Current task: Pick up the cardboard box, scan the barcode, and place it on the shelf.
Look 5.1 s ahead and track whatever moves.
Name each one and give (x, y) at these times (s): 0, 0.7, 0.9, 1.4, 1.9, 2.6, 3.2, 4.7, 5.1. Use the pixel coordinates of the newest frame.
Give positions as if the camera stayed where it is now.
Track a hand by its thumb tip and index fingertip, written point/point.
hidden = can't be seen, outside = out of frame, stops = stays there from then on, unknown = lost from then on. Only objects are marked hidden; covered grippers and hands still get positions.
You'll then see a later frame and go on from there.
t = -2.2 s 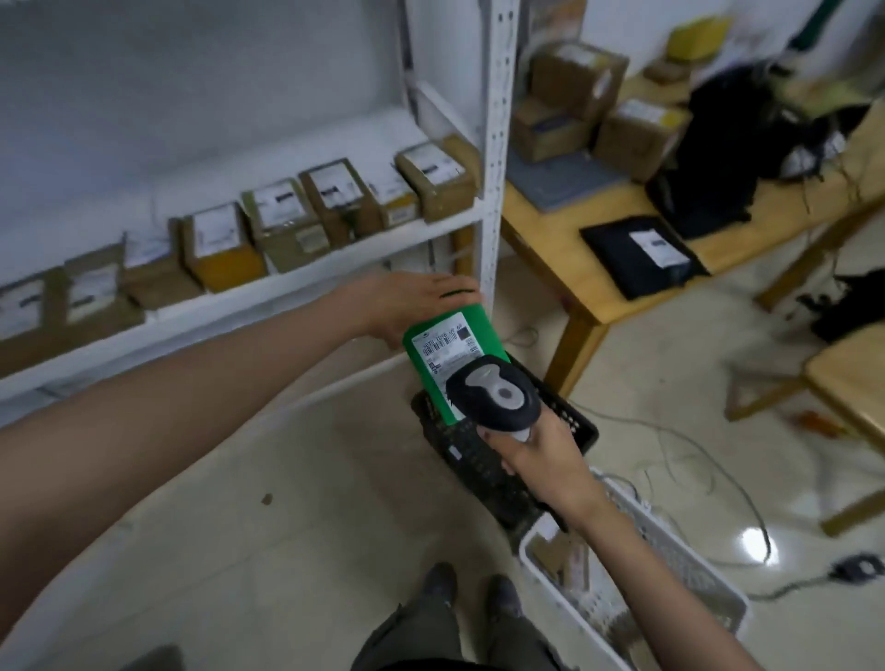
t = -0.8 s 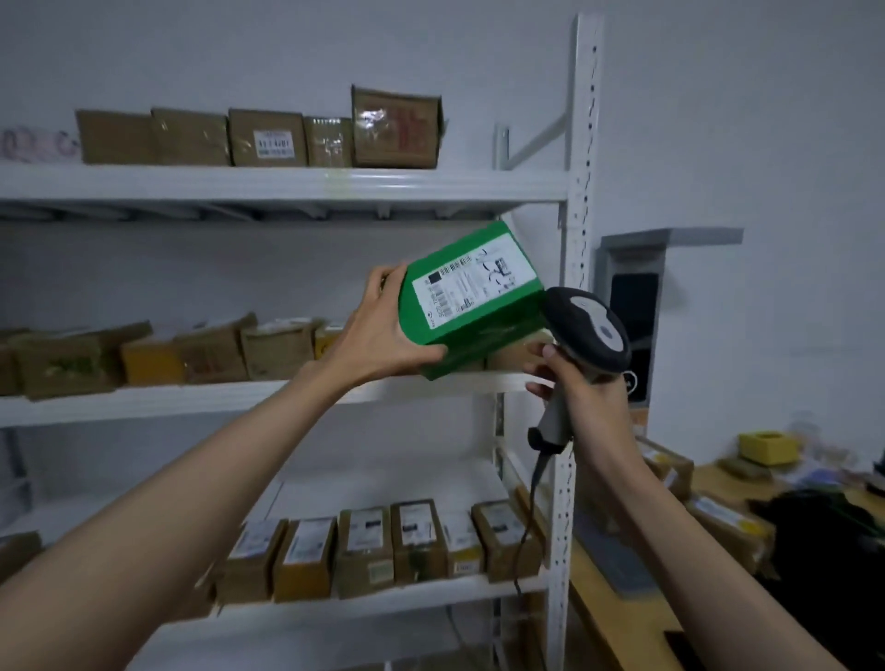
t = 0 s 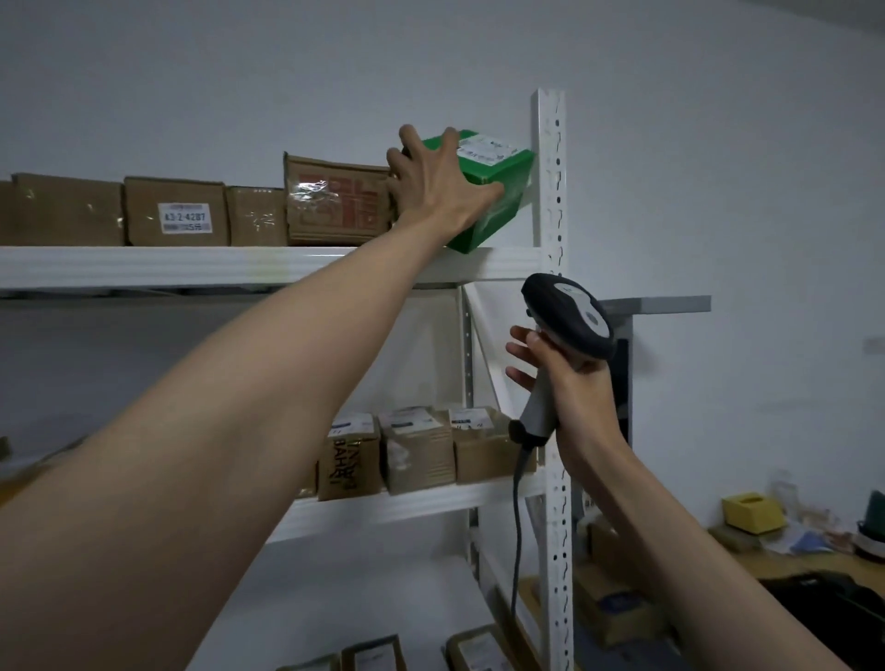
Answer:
green box with white label: (477, 187) (455, 212) (430, 212) (418, 216) (418, 223) hidden hidden hidden hidden
handheld barcode scanner: (566, 329) (564, 350) (551, 350) (554, 363) (557, 387) outside hidden hidden hidden
left hand: (497, 188)/(450, 149) (471, 258)/(498, 185) (441, 251)/(471, 190) (449, 259)/(470, 176) (451, 278)/(460, 199) outside unknown
right hand: (529, 337)/(529, 325) (533, 357)/(531, 347) (520, 358)/(515, 350) (524, 371)/(519, 364) (523, 396)/(521, 394) outside unknown

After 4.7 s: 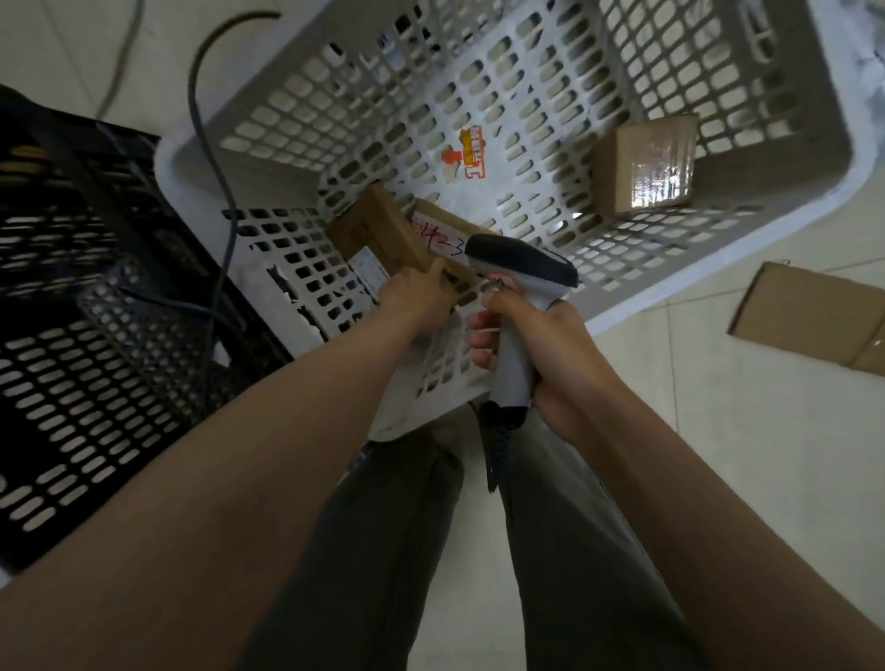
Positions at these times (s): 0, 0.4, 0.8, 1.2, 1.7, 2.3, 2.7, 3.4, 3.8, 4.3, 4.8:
handheld barcode scanner: (521, 277) (515, 294) hidden hidden hidden hidden hidden hidden hidden hidden hidden
flat cardboard box with small label: (378, 242) (369, 228) (233, 280) hidden hidden hidden hidden hidden hidden hidden hidden
left hand: (447, 291)/(442, 261) (402, 283)/(394, 275) (195, 402)/(151, 377) unknown
right hand: (484, 300)/(478, 308) (469, 326)/(459, 327) unknown

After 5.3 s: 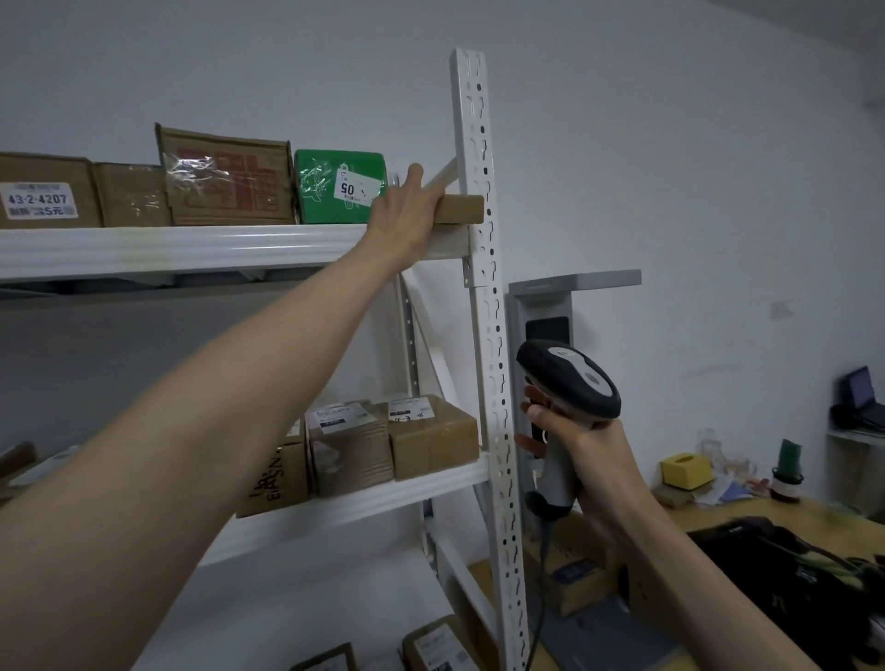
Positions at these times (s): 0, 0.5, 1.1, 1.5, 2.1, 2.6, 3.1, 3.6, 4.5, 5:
handheld barcode scanner: (568, 390) (556, 404) (541, 453) (520, 486) (505, 512) outside hidden hidden hidden hidden
flat cardboard box with small label: (449, 209) (440, 206) (431, 211) stops
plain brown cardboard box with top label: (430, 434) (430, 434) (436, 441) (401, 429) (359, 434) hidden hidden hidden hidden hidden
left hand: (406, 216)/(438, 178) (420, 220)/(414, 187) (487, 433)/(473, 397) (448, 451)/(443, 420) (444, 468)/(443, 426) outside unknown
right hand: (530, 414)/(536, 382) (521, 429)/(525, 404) (506, 476)/(513, 457) (488, 511)/(492, 490) (472, 538)/(481, 515) outside unknown

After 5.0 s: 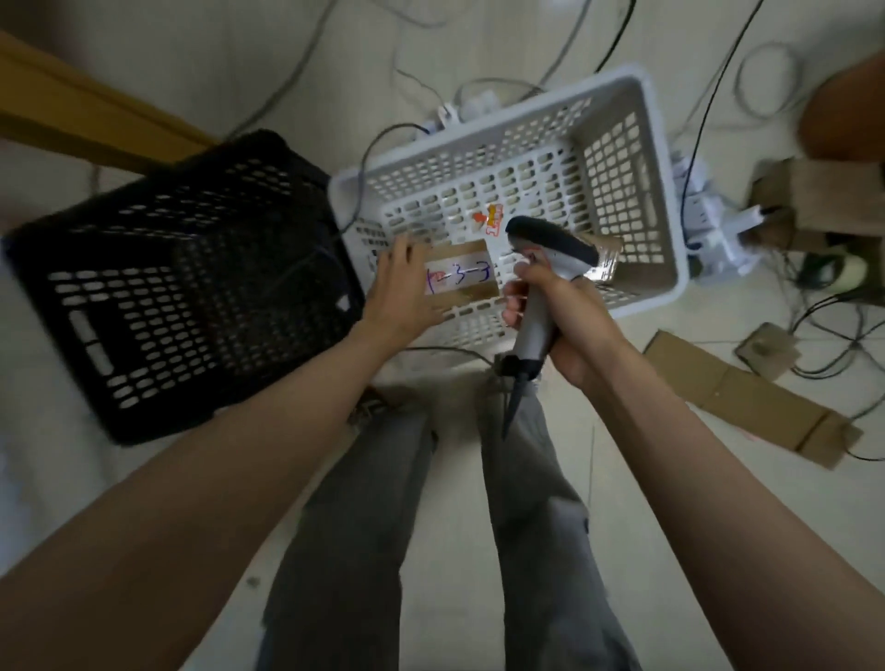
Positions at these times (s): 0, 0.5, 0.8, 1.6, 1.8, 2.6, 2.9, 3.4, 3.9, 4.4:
small narrow cardboard box with handwriting: (455, 275) outside hidden hidden hidden hidden hidden hidden hidden hidden
left hand: (447, 318)/(426, 254) outside unknown

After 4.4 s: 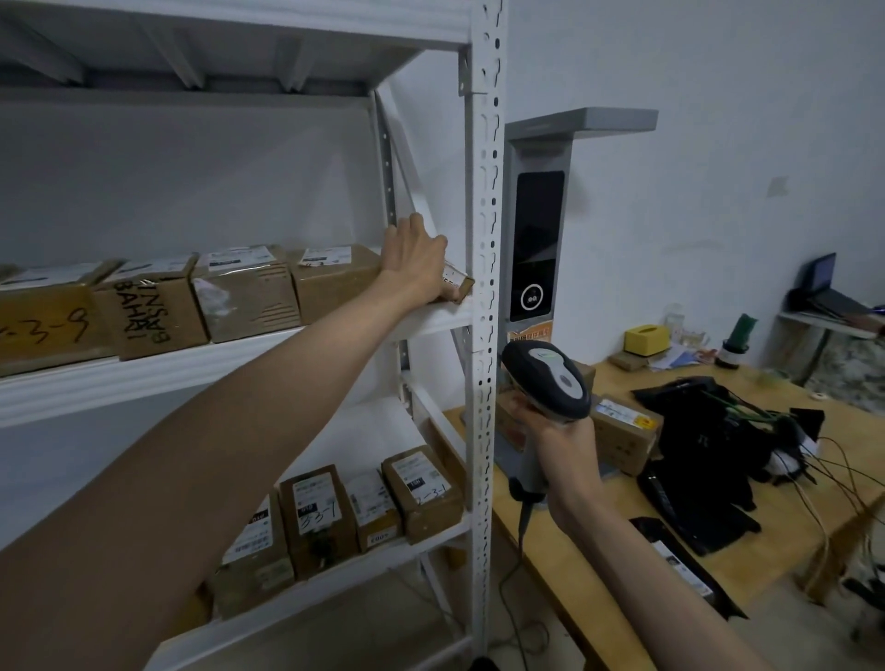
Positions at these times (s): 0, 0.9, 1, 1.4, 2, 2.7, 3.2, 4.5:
handheld barcode scanner: (546, 385) (618, 530) (666, 604) outside outside outside outside outside
small narrow cardboard box with handwriting: (448, 278) (426, 290) stops
left hand: (461, 291)/(431, 255) (540, 408)/(528, 401) (585, 490)/(575, 482) outside outside outside outside outside
right hand: (510, 406)/(531, 377) (576, 540)/(585, 527) (620, 610)/(630, 593) outside outside outside outside outside

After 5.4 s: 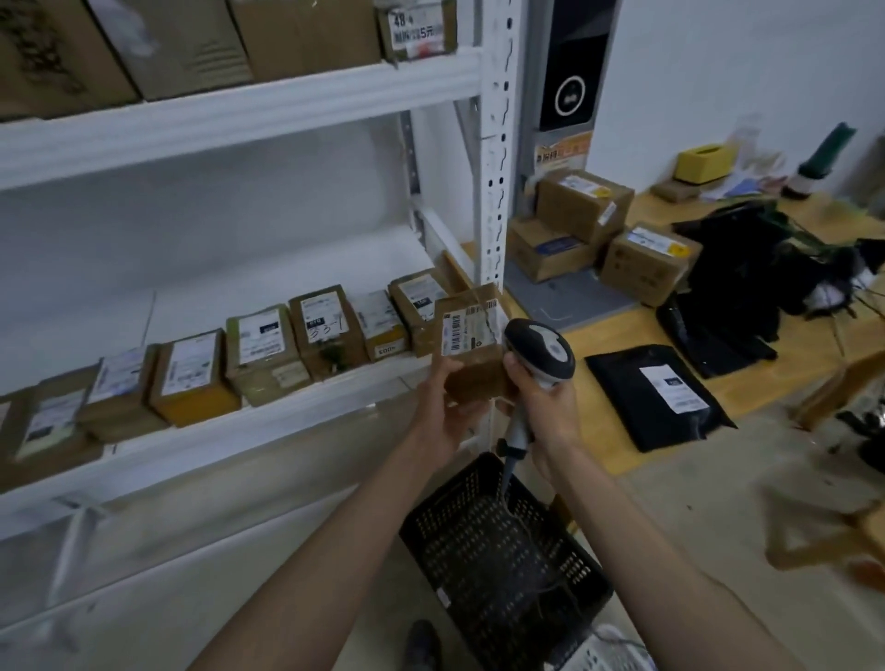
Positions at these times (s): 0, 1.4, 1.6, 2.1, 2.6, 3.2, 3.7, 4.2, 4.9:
handheld barcode scanner: (538, 357) (521, 337) (516, 337) (509, 329) (494, 323) (497, 333) (493, 337) (495, 340) (599, 391)
small taped cardboard box: (472, 343) (471, 326) (466, 325) (461, 312) (454, 310) (447, 296) stops
long cardboard box with shipping label: (419, 304) (406, 308) (398, 308) (394, 311) stops
left hand: (471, 364)/(476, 357) (430, 325)/(445, 308) (421, 328)/(437, 305) (426, 328)/(433, 293) (434, 352)/(430, 279) (450, 315)/(425, 271) (447, 317)/(418, 267) (435, 340)/(415, 313) (535, 431)/(519, 410)
right hand: (504, 353)/(517, 347) (496, 329)/(506, 336) (492, 327)/(507, 341) (483, 325)/(495, 325) (471, 311)/(487, 320) (473, 325)/(488, 335) (472, 348)/(486, 343) (487, 353)/(499, 346) (602, 413)/(614, 401)

